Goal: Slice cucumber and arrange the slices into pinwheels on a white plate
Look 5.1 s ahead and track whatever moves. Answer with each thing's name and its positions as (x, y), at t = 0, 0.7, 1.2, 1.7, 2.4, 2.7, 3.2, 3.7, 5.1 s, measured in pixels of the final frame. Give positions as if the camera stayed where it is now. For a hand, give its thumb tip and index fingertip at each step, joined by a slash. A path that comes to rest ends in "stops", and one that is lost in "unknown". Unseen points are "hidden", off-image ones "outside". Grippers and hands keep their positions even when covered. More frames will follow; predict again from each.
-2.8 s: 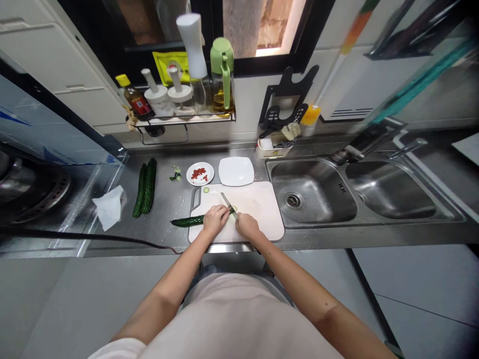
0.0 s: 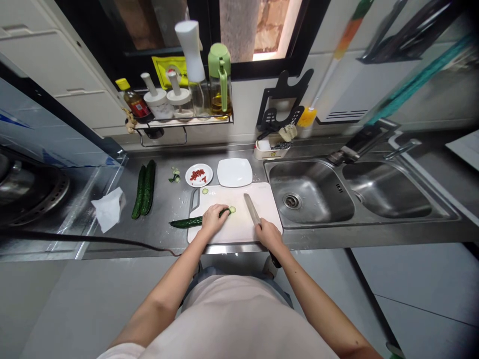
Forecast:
kitchen knife: (255, 216) (254, 215) (254, 214) (254, 214) (254, 214) (254, 214) (253, 213) (246, 212) (237, 214)
thin cucumber slice: (233, 209) (233, 209) (234, 203) (208, 193) stops
left hand: (227, 211)/(229, 208) (232, 208)/(231, 207) (233, 202)/(234, 201) (206, 192)/(206, 188) (206, 191)/(206, 190) (206, 190)/(206, 188) (225, 212)/(226, 211) stops
right hand: (259, 224)/(259, 225) (259, 223)/(258, 224) (259, 224)/(258, 224) (259, 224)/(258, 224) (259, 224)/(258, 224) (258, 223)/(257, 224) (259, 224)/(258, 224) (250, 221)/(250, 218) (246, 226)/(245, 227)

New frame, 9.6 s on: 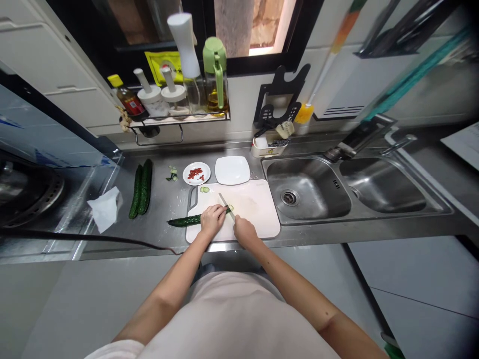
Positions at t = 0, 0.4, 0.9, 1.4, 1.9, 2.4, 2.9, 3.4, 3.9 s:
kitchen knife: (231, 212) (233, 217) (232, 216) (228, 206) (234, 219) (241, 228) (257, 219) (255, 213) (255, 213)
thin cucumber slice: (231, 207) (231, 207) (231, 207) (231, 207) (231, 207) (231, 207) (231, 207) (231, 205) (210, 191)
left hand: (224, 211)/(227, 209) (224, 211)/(226, 209) (224, 211)/(226, 209) (224, 211)/(226, 209) (224, 211)/(226, 209) (224, 210)/(226, 208) (229, 210)/(229, 204) (231, 207)/(232, 207) (217, 192)/(215, 193)
right hand: (238, 224)/(236, 223) (243, 231)/(240, 230) (241, 230)/(239, 228) (234, 218)/(233, 214) (244, 232)/(241, 229) (250, 245)/(251, 243) (263, 230)/(262, 232) (260, 224)/(260, 226) (260, 223)/(259, 226)

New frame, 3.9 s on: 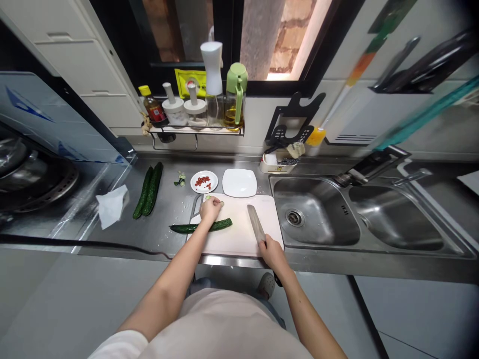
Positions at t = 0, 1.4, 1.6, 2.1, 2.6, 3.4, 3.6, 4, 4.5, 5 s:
kitchen knife: (258, 229) (259, 229) (259, 229) (259, 229) (257, 228) (238, 226) (238, 226) (238, 229) (239, 232) (237, 228)
left hand: (222, 203)/(220, 203) (211, 200)/(214, 198) (211, 200)/(214, 198) (209, 201)/(209, 198) (227, 221)/(228, 220) stops
right hand: (263, 241)/(262, 243) (264, 241)/(263, 243) (263, 241)/(262, 243) (264, 241)/(263, 243) (262, 240)/(261, 242) (245, 239)/(245, 238) (245, 240)/(244, 239) (246, 244)/(244, 242) (248, 248)/(246, 246) (245, 243)/(243, 242)

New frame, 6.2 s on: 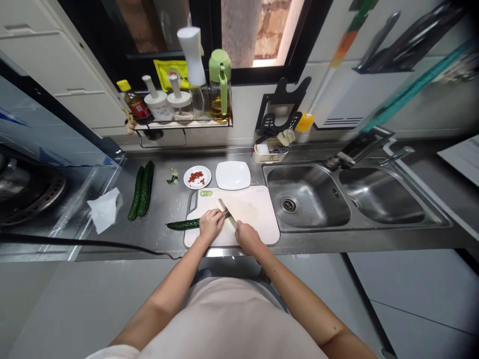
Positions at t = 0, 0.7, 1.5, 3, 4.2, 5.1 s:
kitchen knife: (231, 217) (233, 220) (231, 220) (234, 224) (229, 216) (238, 230)
right hand: (239, 230)/(238, 229) (241, 233)/(239, 231) (240, 232)/(238, 231) (242, 238)/(240, 236) (237, 229)/(235, 227) (248, 245)/(246, 243)

